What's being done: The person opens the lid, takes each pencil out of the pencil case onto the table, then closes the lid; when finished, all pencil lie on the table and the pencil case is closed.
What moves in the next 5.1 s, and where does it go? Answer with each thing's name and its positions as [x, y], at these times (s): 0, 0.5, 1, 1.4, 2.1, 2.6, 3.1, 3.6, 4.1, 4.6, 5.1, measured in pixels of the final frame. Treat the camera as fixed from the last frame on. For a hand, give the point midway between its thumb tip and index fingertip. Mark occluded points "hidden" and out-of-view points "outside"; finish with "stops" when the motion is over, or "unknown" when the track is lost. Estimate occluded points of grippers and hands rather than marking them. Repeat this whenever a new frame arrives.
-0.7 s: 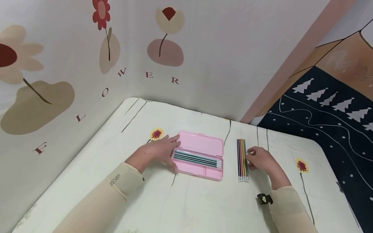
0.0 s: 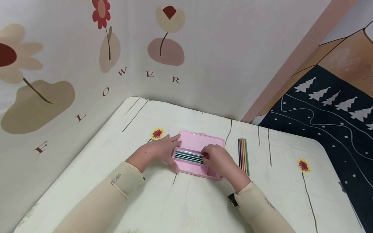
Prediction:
teal pencil: hidden hidden hidden hidden [197, 156] [200, 153] [217, 153] [242, 156] [251, 160] stops
right hand: [197, 158] [191, 159] [191, 158] [191, 157] [191, 157] [195, 156] [209, 152] [235, 151] [245, 154] [244, 154] [240, 152]

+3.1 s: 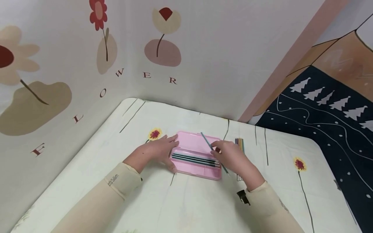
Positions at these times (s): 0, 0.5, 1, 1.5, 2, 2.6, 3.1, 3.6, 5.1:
teal pencil: [214, 153] [239, 156] [248, 160] stops
dark green pencil: hidden hidden hidden hidden hidden hidden [195, 159] [195, 157] [223, 155]
right hand: [206, 152] [232, 151] [242, 154] [241, 154] [237, 152] [193, 159] [189, 158] [188, 158] [215, 150]

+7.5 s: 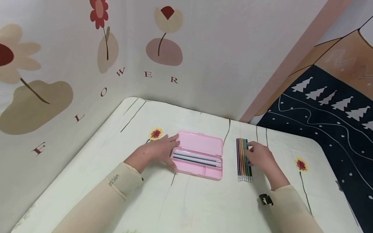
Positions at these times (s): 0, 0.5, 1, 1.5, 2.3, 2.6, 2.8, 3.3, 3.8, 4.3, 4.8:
green striped pencil: hidden hidden hidden [196, 159] [196, 158] [196, 158] [196, 157] [202, 154] [223, 155] [245, 158] [253, 159]
right hand: [240, 148] [198, 156] [189, 161] [188, 159] [189, 158] [189, 159] [189, 158] [193, 156] [216, 148] [239, 151] [249, 153]

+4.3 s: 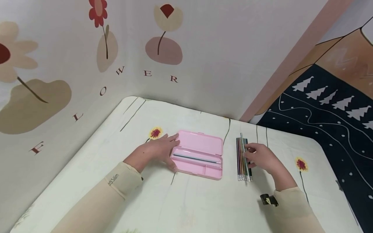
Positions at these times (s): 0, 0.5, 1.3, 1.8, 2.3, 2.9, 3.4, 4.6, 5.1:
green striped pencil: [245, 157] [253, 159] [251, 160] stops
teal striped pencil: [196, 159] [196, 159] [196, 159] [196, 159] [196, 159] [196, 159] [196, 156] [205, 149] [226, 150]
right hand: [239, 151] [249, 152] [247, 153] [230, 151] [198, 157] [189, 159] [189, 158] [201, 155] [218, 148]

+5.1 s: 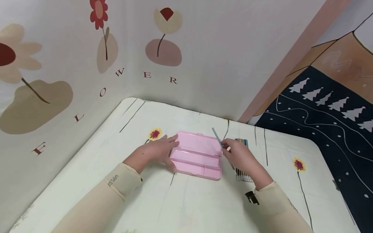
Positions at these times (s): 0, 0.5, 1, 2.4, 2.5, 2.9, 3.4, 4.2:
teal striped pencil: [224, 150] [238, 157] [252, 160] stops
right hand: [216, 148] [232, 152] [247, 155] [247, 156] [246, 155] [221, 154] [192, 163] [187, 164]

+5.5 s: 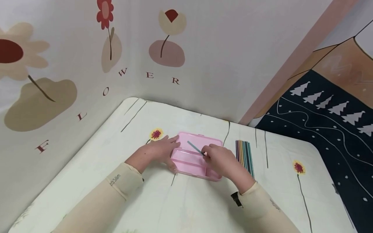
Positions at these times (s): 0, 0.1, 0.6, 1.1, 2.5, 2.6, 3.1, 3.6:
pale teal pencil: [205, 155] [210, 154] [243, 157] [256, 164] [254, 163] hidden hidden hidden
right hand: [198, 158] [203, 157] [236, 154] [251, 156] [239, 149] [232, 146] [220, 138] unknown

